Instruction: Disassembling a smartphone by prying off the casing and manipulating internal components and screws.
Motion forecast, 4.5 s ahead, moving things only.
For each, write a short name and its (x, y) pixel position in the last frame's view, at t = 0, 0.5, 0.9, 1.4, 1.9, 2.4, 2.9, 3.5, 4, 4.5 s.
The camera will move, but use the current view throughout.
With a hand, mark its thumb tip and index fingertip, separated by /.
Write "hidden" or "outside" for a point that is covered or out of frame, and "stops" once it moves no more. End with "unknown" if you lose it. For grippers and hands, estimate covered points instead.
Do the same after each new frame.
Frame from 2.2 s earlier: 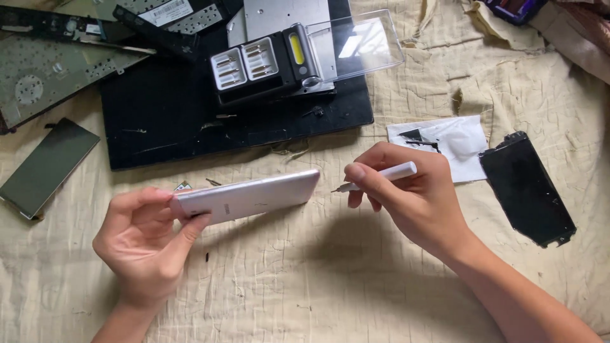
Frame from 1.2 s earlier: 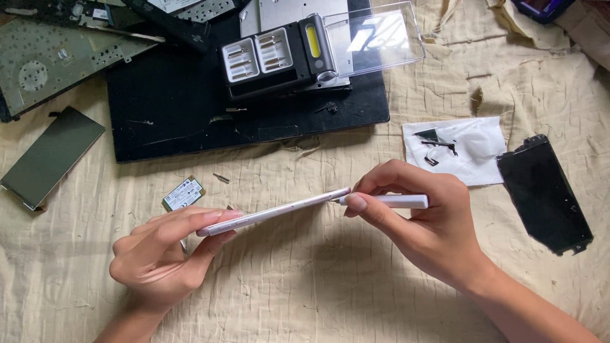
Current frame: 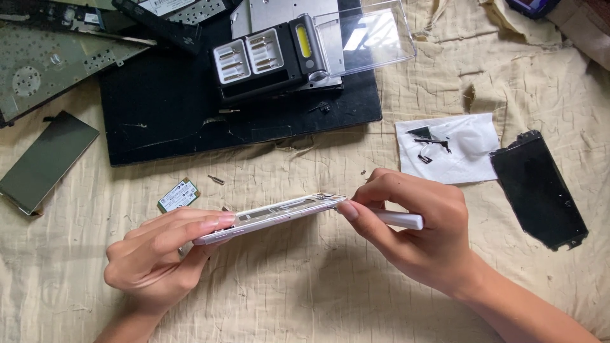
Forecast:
silver-pink smartphone body with exposed battery: (271, 216) (271, 219) (272, 215) (271, 214) (281, 210) (275, 219) (283, 218) (283, 222) (288, 218) (292, 222)
white precision screwdriver: (381, 216) (360, 208) (358, 227) (389, 291) (368, 207) (383, 225) (352, 236) (350, 247) (339, 255) (339, 266)
left hand: (221, 225)/(215, 220) (220, 228)/(223, 226) (222, 224)/(219, 218) (222, 225)/(220, 218) (237, 240)/(243, 216) (234, 247)/(253, 206) (247, 264)/(261, 224) (257, 268)/(265, 228) (251, 267)/(264, 225) (266, 275)/(263, 220)
right hand: (341, 206)/(358, 214) (326, 211)/(345, 211) (328, 235)/(337, 212) (359, 300)/(366, 265) (335, 198)/(345, 197) (350, 196)/(338, 190) (352, 257)/(338, 226) (318, 262)/(326, 240) (304, 255)/(313, 243) (301, 287)/(318, 255)

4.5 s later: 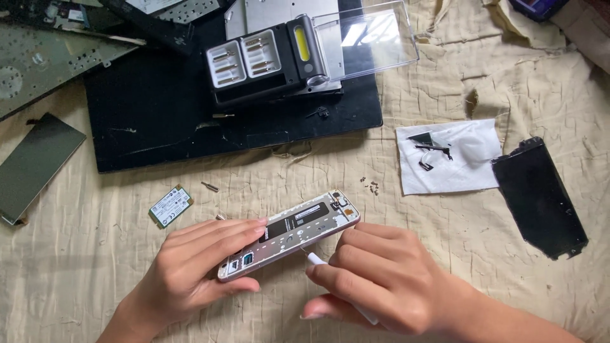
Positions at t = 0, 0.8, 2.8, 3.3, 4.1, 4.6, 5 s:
white precision screwdriver: (340, 286) (329, 288) hidden hidden (356, 250) (354, 255) (338, 270)
left hand: (264, 290)/(260, 232) (242, 271)/(265, 248) (262, 300)/(259, 245) (260, 301)/(258, 246) (250, 287)/(256, 242) stops
right hand: (301, 309)/(319, 274) (293, 315)/(335, 294) unknown

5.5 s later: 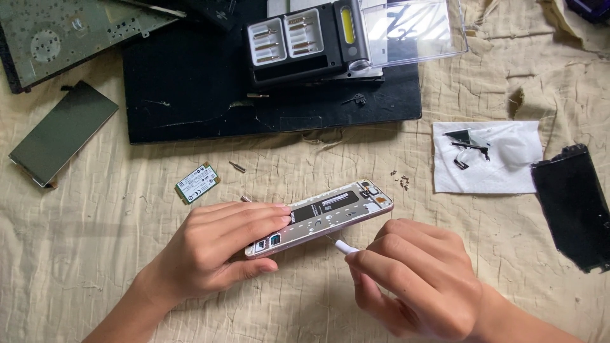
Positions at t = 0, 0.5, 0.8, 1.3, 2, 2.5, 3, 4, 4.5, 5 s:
white precision screwdriver: (370, 267) (376, 262) (371, 264) (374, 264) (397, 264) (431, 237) (421, 228) (411, 230) (411, 229) (407, 246)
left hand: (280, 270)/(285, 224) (280, 270)/(285, 224) (279, 270)/(285, 223) (284, 250)/(284, 221) (274, 237)/(283, 216) (274, 237)/(283, 219) (277, 240)/(284, 219) stops
right hand: (350, 259)/(355, 258) (359, 254)/(361, 251) (353, 258)/(358, 255) (348, 253)/(363, 238) (361, 255)/(377, 243) (398, 219)/(429, 218) (385, 211)/(412, 213) (378, 216)/(402, 219) (378, 216)/(397, 211) (383, 228)/(395, 207)

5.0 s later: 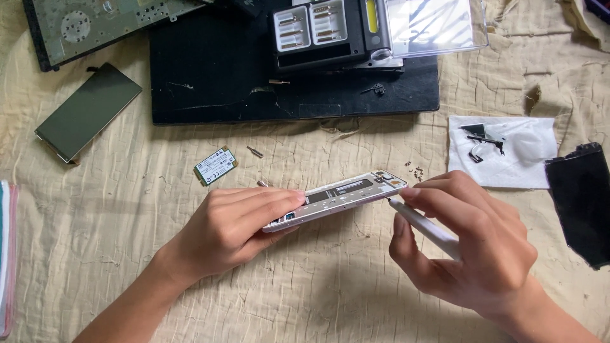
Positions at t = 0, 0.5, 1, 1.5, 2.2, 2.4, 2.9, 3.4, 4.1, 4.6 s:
silver-pink smartphone body with exposed battery: (335, 200) (335, 200) (331, 199) (323, 197) (331, 207) (325, 202) (326, 195) (331, 194) stops
white precision screwdriver: (426, 228) (429, 227) (429, 226) (418, 210) (424, 241) (423, 241) (454, 195) (455, 209) (442, 217) (435, 215)
left hand: (294, 225)/(300, 204) (294, 223)/(300, 202) (293, 224)/(301, 198) (289, 214)/(300, 192) (297, 223)/(304, 202) (286, 213)/(300, 194) (289, 214)/(297, 194) (279, 203)/(287, 197) stops
right hand: (402, 211)/(416, 189) (393, 220)/(419, 205) (396, 226)/(417, 207) (395, 208)/(409, 195) (389, 213)/(403, 215) (391, 220)/(405, 223) (430, 188)/(447, 187) (436, 196)/(448, 199) (423, 206)/(433, 209) (413, 206)/(426, 206)

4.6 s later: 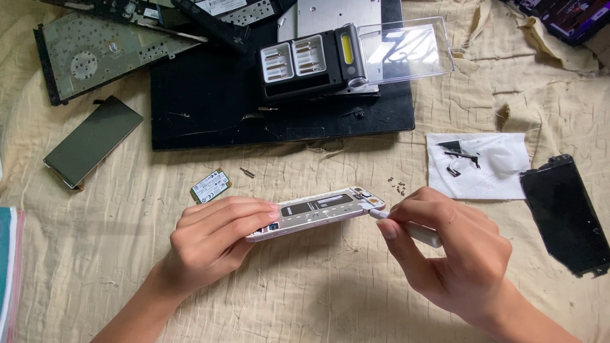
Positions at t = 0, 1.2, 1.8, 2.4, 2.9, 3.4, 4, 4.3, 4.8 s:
silver-pink smartphone body with exposed battery: (315, 212) (314, 211) (314, 214) (319, 225) (326, 234) (326, 235) (327, 235) (331, 233) (323, 222)
white precision screwdriver: (405, 227) (400, 232) (402, 222) (418, 227) (432, 293) (352, 320) (341, 320) (341, 321) (391, 281)
left hand: (264, 219)/(273, 215) (260, 215)/(272, 213) (267, 266)/(280, 229) (279, 278)/(287, 238) (302, 290)/(294, 254) (299, 296)/(297, 254) (301, 296)/(301, 254) (302, 294)/(304, 253) (279, 273)/(289, 238)
right hand: (385, 219)/(397, 219) (369, 227)/(384, 227) (380, 213)/(382, 204) (380, 217)/(404, 203) (398, 282)/(412, 287) (314, 301)/(308, 286) (307, 302)/(303, 288) (308, 298)/(303, 283) (348, 255)/(340, 240)

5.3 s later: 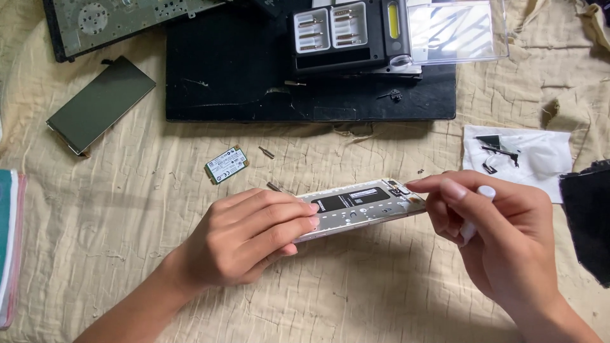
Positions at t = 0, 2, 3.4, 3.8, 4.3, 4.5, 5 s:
silver-pink smartphone body with exposed battery: (351, 209) (343, 214) (333, 209) stops
white precision screwdriver: (476, 213) (405, 298) (382, 241) stops
left hand: (298, 250)/(314, 219) (320, 237)/(319, 224) (299, 251)/(301, 195) stops
right hand: (451, 186)/(419, 185) (410, 273)/(365, 325) (351, 248)/(359, 244) stops

